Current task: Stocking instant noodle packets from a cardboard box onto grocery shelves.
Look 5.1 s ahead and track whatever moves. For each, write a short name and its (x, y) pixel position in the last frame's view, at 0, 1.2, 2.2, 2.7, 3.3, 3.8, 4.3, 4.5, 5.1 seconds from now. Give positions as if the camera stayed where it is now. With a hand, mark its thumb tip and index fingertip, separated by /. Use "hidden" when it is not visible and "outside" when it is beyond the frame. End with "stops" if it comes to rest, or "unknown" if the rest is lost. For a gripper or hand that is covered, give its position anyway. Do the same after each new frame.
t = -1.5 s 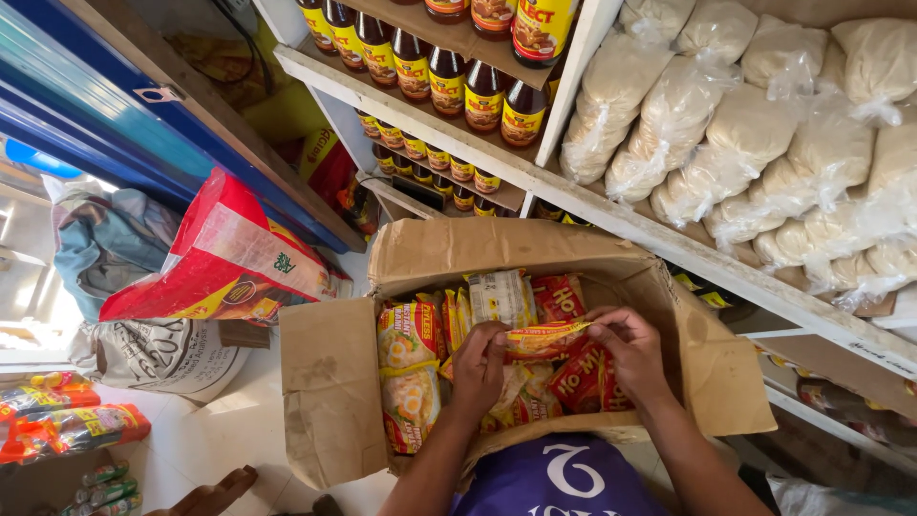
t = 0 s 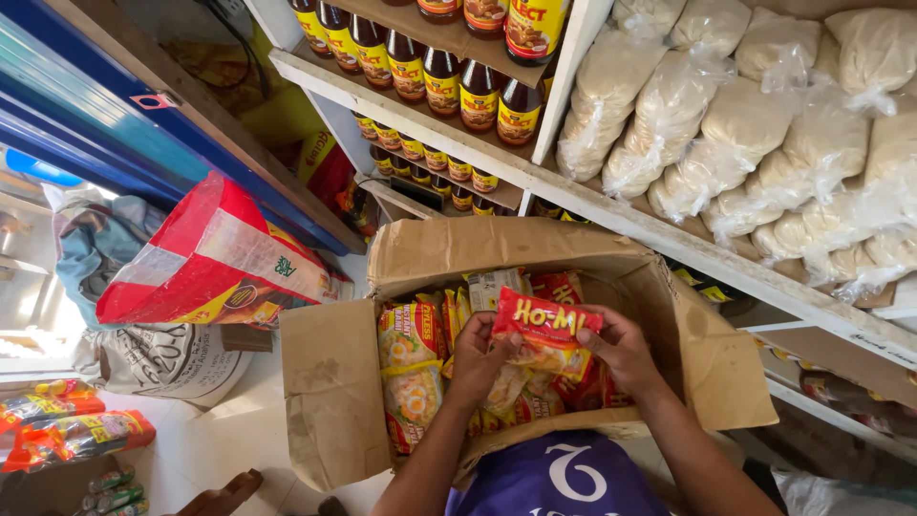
red Ho-Mi noodle packet: (546, 331) (567, 321) (542, 330) (567, 322) (556, 330) (603, 266) (809, 52) hidden hidden
left hand: (519, 336)/(508, 321) (518, 340)/(515, 320) (497, 333)/(528, 317) (537, 365)/(543, 334) (515, 330)/(515, 335) unknown
right hand: (578, 335)/(573, 312) (606, 309)/(602, 316) (608, 336)/(569, 315) (599, 321)/(598, 321) (593, 314)/(594, 311) (587, 301)/(644, 249) (871, 15)/outside unknown

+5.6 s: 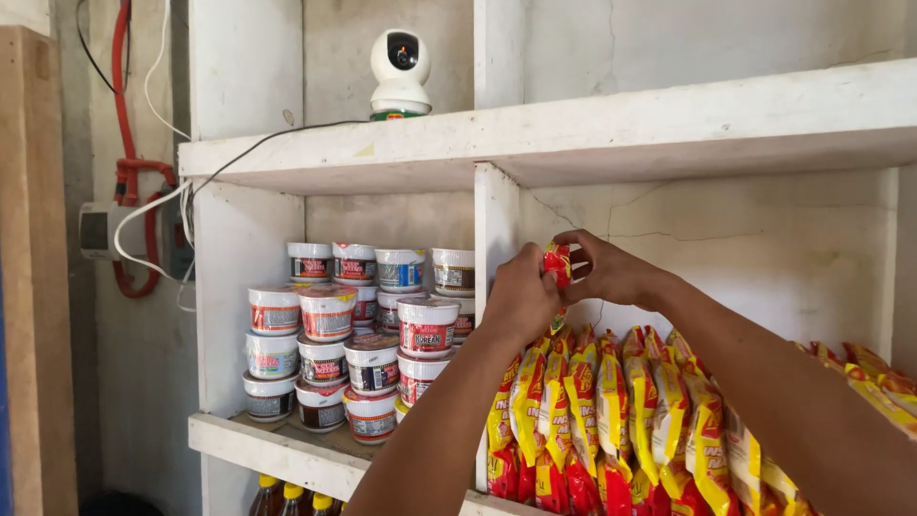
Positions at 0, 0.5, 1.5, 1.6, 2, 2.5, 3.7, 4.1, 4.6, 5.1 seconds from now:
red Ho-Mi noodle packet: (556, 267) hidden hidden (553, 305) hidden hidden hidden hidden hidden hidden
left hand: (549, 274)/(544, 278) (548, 299)/(551, 273) (548, 297)/(567, 257) (541, 309)/(566, 262) outside outside outside outside outside outside
right hand: (551, 304)/(556, 244) (572, 305)/(550, 278) (576, 303)/(573, 269) (584, 282)/(560, 248) outside outside outside outside outside outside

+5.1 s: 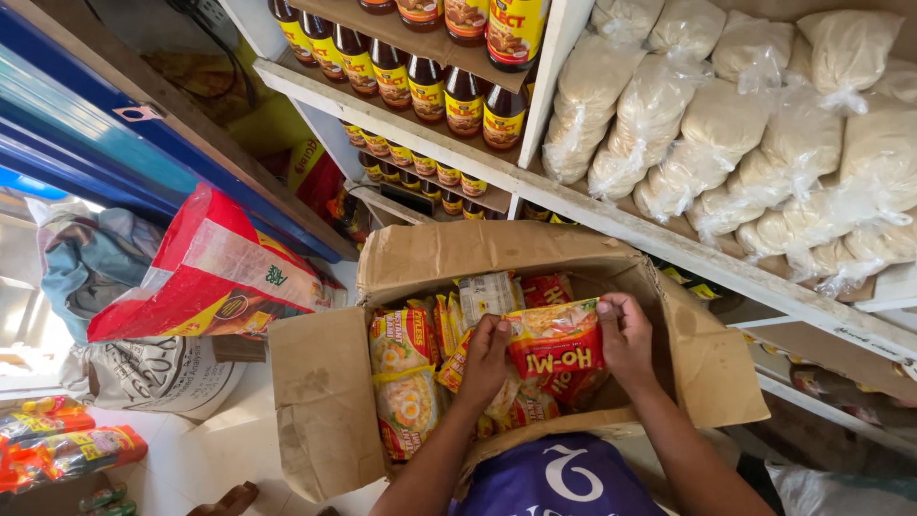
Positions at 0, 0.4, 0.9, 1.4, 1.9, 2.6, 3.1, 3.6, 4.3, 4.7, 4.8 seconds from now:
red Ho-Mi noodle packet: (553, 341) (549, 324) (562, 329) (542, 311) (550, 337) (547, 338) (554, 311) (555, 310) (537, 348) (535, 327) (542, 306)
left hand: (501, 321)/(512, 333) (513, 323)/(514, 327) (543, 351)/(530, 318) (540, 349)/(525, 314) (514, 323)/(525, 309) (493, 311)/(513, 307) (517, 323)/(523, 349) (517, 322)/(523, 339) (521, 337)/(532, 328) (481, 310)/(522, 304) (484, 310)/(517, 303)
right hand: (601, 301)/(596, 300) (594, 303)/(587, 306) (608, 298)/(595, 294) (568, 329)/(565, 316) (572, 323)/(565, 308) (588, 301)/(576, 304) (597, 293)/(582, 297) (605, 292)/(592, 294) (552, 354)/(565, 296) (570, 323)/(572, 317) (582, 307)/(581, 311)

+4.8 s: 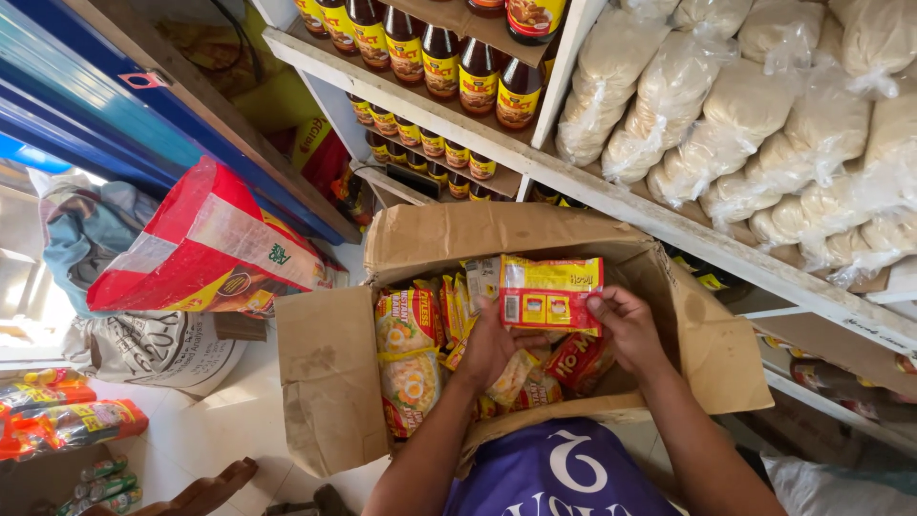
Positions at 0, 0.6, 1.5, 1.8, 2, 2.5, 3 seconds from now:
red Ho-Mi noodle packet: (550, 295) (570, 290) (569, 302) (562, 316) (561, 317) (565, 324) (556, 310)
left hand: (492, 298)/(525, 292) (537, 330)/(536, 298) (532, 320)/(534, 296) (515, 307)/(528, 326) (514, 305)/(527, 321) (515, 305)/(529, 317) (511, 305)/(519, 319)
right hand: (591, 298)/(590, 302) (608, 286)/(600, 284) (608, 290)/(607, 279) (607, 292)/(603, 294) (603, 293)/(601, 288) (611, 286)/(605, 287) (575, 321)/(596, 291)

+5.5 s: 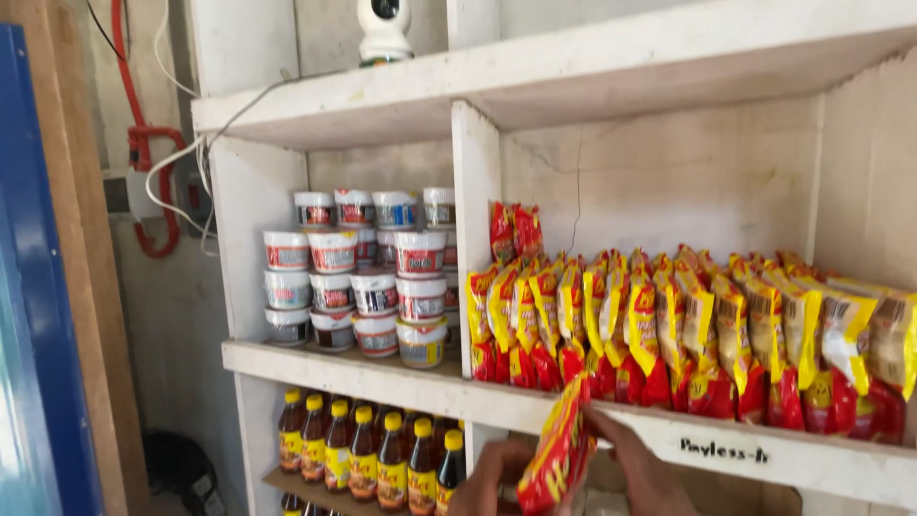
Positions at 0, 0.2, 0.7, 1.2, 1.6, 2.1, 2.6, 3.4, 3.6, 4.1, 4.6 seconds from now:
red Ho-Mi noodle packet: (557, 447) (571, 315) (568, 191) (572, 202) (570, 219) (570, 236) (559, 240) hidden hidden hidden hidden
left hand: (565, 486)/(533, 439) (572, 367)/(550, 322) (578, 209)/(558, 193) (573, 216)/(560, 207) (567, 221)/(564, 214) (565, 209)/(558, 201) (505, 358)/(509, 330) outside outside outside outside
right hand: (583, 503)/(586, 416) (569, 392)/(600, 281) (568, 240)/(575, 167) (573, 240)/(565, 188) (570, 253)/(565, 219) (586, 249)/(582, 205) (601, 374)/(585, 332) outside outside outside outside

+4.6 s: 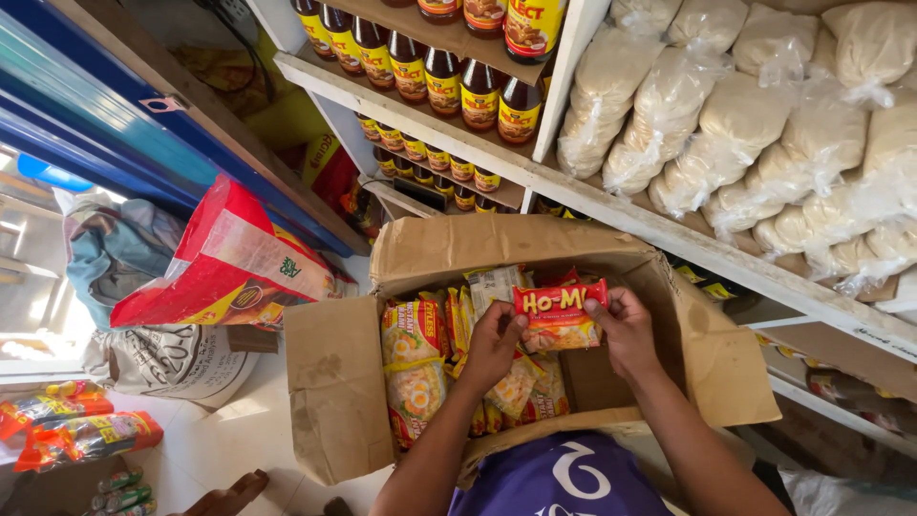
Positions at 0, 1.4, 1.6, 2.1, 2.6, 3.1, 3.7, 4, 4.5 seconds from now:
left hand: (524, 315)/(523, 320) (502, 305)/(508, 309) (508, 307)/(512, 312) (510, 305)/(521, 315) (519, 316)/(518, 325) (512, 313)/(521, 326) (522, 320)/(515, 304) (573, 379)/(543, 308) (548, 331)/(533, 307)
right hand: (586, 301)/(597, 300) (598, 297)/(591, 303) (596, 297)/(593, 301) (614, 292)/(614, 296) (617, 289)/(616, 295) (619, 290)/(611, 309) (626, 292)/(608, 306) (626, 303)/(601, 307) (595, 299)/(597, 286)

